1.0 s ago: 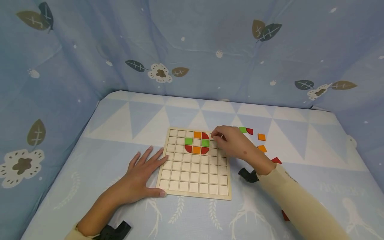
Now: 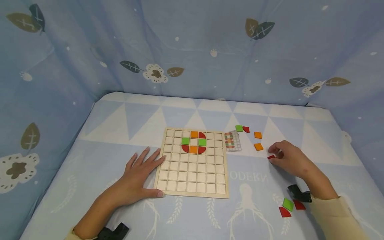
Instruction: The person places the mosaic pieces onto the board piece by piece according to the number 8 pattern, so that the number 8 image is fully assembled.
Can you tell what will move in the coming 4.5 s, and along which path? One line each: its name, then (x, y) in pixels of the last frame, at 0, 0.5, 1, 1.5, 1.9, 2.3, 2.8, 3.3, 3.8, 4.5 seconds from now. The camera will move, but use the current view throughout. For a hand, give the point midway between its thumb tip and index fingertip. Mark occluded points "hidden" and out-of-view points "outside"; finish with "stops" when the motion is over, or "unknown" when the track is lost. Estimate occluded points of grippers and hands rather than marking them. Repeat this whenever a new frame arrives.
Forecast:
red quarter-circle tile: (272, 157) (272, 158) (272, 160) (262, 148) (215, 140) (188, 129) (186, 135) stops
right hand: (268, 158) (269, 158) (267, 161) (255, 153) (215, 139) (186, 128) (183, 133) (197, 148) (257, 173) (281, 206)

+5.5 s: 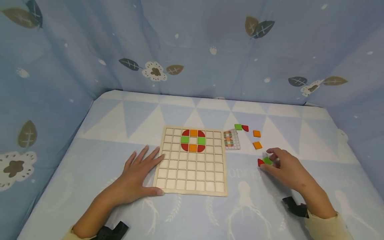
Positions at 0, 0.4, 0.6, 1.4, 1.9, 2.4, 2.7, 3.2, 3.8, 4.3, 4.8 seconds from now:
red quarter-circle tile: hidden (304, 209) (299, 203) (278, 179) stops
green square tile: (238, 127) (238, 127) (238, 127) (238, 130) (242, 136) (241, 135) (250, 137) hidden hidden hidden (261, 155)
red quarter-circle tile: (245, 128) (245, 128) (245, 128) (247, 141) (248, 150) (254, 158) stops
orange square tile: (257, 145) (257, 145) (257, 145) (257, 145) (257, 151) hidden hidden hidden hidden hidden (269, 159)
small number 8 pattern card: (232, 139) (232, 139) (232, 139) (232, 140) (234, 148) (234, 148) (234, 148) (233, 147) (234, 140) stops
right hand: (265, 162) (300, 204) (289, 196) (232, 130) (247, 150) (246, 144) (247, 148) (241, 151) (238, 140) (255, 149) (256, 158)

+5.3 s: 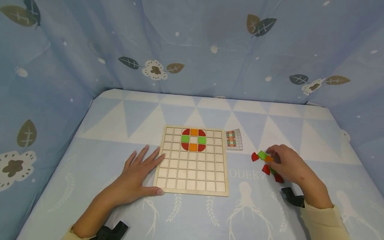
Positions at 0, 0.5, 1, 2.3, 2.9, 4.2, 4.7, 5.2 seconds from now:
orange square tile: (269, 159) (268, 159) (251, 156) (192, 156) stops
right hand: (265, 160) (269, 163) (252, 156) (190, 154) (190, 155) (255, 157) (262, 159) (261, 159)

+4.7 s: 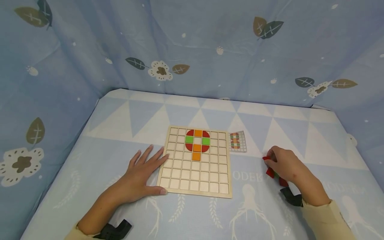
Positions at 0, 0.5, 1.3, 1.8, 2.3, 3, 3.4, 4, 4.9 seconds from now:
green square tile: (270, 156) (270, 156) (270, 156) (270, 156) (270, 156) (275, 154) (276, 153) (261, 155) (237, 158)
red quarter-circle tile: (266, 158) (266, 158) (207, 155) stops
right hand: (266, 162) (265, 161) (208, 156) (205, 157) (206, 158) (258, 155) (273, 155) (274, 160) (238, 160)

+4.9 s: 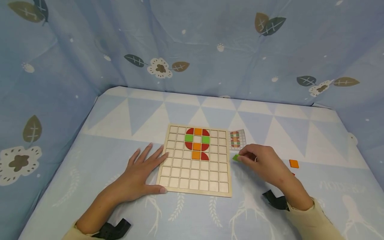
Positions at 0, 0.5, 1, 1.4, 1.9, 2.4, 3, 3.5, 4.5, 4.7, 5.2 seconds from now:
red quarter-circle tile: (270, 172) (270, 172) (270, 172) (270, 172) (270, 172) (269, 171) (268, 170) (264, 167) (258, 165) stops
green square tile: (236, 158) (206, 163) stops
right hand: (237, 160) (206, 163) (203, 165) (205, 164) (208, 170) (244, 170) (265, 172) (262, 172) (258, 167) (256, 168) (256, 170)

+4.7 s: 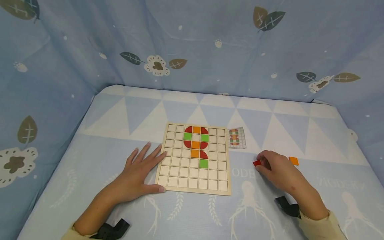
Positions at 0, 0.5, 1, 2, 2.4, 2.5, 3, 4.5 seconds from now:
red quarter-circle tile: (257, 163) (255, 164) (248, 162) (248, 160) (233, 164) (227, 166) (203, 174) (203, 172)
right hand: (256, 167) (256, 169) (249, 164) (246, 165) (230, 169) (225, 170) (204, 173) (222, 171)

